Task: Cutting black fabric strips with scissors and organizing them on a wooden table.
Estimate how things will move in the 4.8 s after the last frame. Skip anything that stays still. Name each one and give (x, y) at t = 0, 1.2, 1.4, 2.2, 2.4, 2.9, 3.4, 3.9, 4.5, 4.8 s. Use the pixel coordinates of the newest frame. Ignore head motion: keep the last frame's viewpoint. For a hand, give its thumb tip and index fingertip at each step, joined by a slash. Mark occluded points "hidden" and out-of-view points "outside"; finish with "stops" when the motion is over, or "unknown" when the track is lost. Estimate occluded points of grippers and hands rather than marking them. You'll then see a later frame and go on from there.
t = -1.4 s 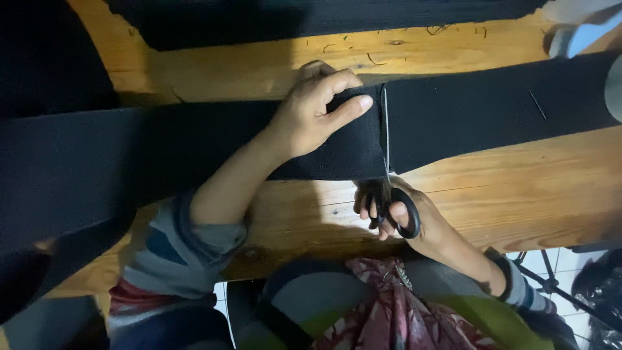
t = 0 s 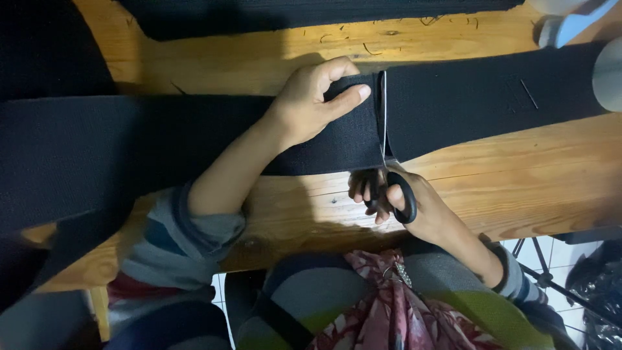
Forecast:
right hand: (398, 192)/(372, 205) (391, 189)/(370, 197) (389, 190)/(370, 199) (391, 189)/(369, 196) (390, 188)/(368, 198) (392, 186)/(368, 200) (389, 187)/(370, 196) (388, 183)/(370, 195) (388, 180)/(368, 193) (386, 181)/(367, 191)

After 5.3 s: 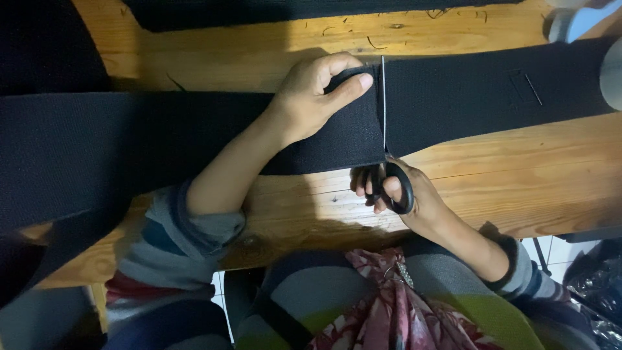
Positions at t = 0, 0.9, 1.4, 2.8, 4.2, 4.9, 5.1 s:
right hand: (391, 181)/(369, 193) (394, 184)/(371, 188) (397, 183)/(372, 192) (400, 181)/(374, 191) (403, 182)/(372, 195) (377, 186)/(379, 197) (379, 180)/(374, 193)

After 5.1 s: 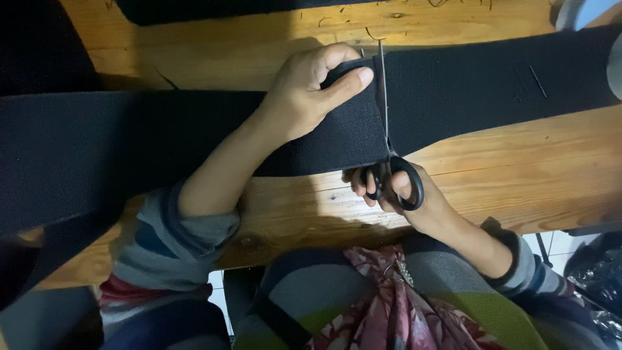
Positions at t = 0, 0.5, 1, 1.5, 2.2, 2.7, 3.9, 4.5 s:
right hand: (376, 179)/(371, 192) (406, 184)/(367, 191) (408, 180)/(368, 189) (402, 175)/(365, 183) (403, 182)/(369, 191) (378, 172)/(371, 190) (402, 180)/(372, 190) (395, 178)/(368, 188)

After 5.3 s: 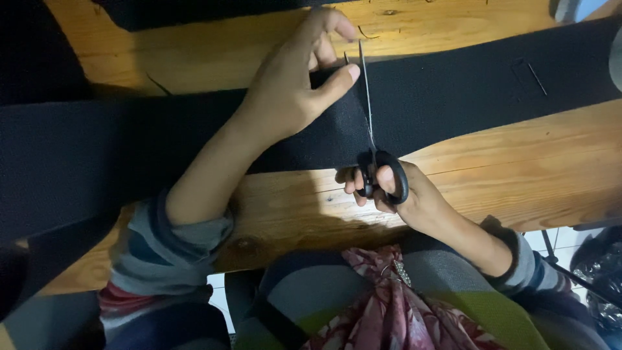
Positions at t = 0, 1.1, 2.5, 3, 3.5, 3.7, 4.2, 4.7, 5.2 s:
long black fabric strip: (177, 138) (170, 123) (172, 130) stops
left hand: (354, 72)/(352, 44) (356, 66)/(372, 71) (363, 73)/(328, 85) stops
right hand: (385, 171)/(360, 188) (387, 170)/(355, 188) (394, 174)/(352, 184) (393, 179)/(358, 192) (385, 178)/(358, 191) (388, 177)/(358, 192) (393, 178)/(361, 189) stops

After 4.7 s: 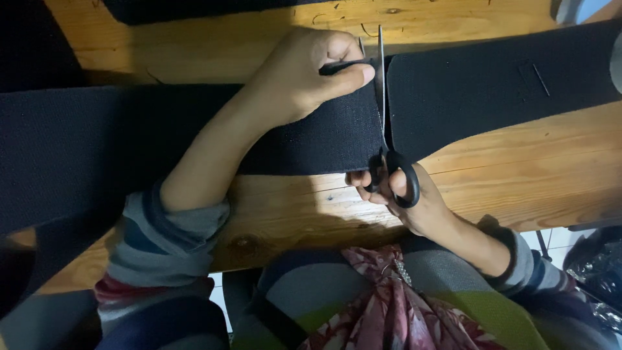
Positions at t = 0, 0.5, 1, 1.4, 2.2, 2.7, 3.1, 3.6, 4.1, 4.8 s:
left hand: (370, 71)/(339, 84) (370, 73)/(337, 83) (370, 74)/(340, 84) (372, 77)/(344, 87) (371, 78)/(343, 90) (372, 65)/(353, 86) (372, 71)/(342, 86) stops

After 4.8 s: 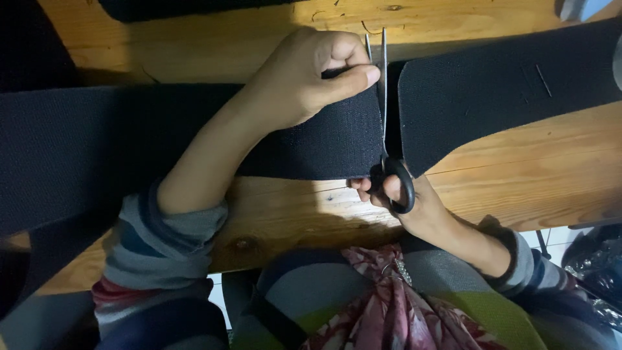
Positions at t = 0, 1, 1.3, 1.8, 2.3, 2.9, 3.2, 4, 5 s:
right hand: (390, 184)/(368, 188) (391, 188)/(373, 182) (391, 186)/(372, 188) (390, 186)/(366, 189) (388, 184)/(380, 188) (390, 187)/(363, 184) (393, 184)/(361, 189) (384, 182)/(371, 188) (384, 183)/(397, 187)

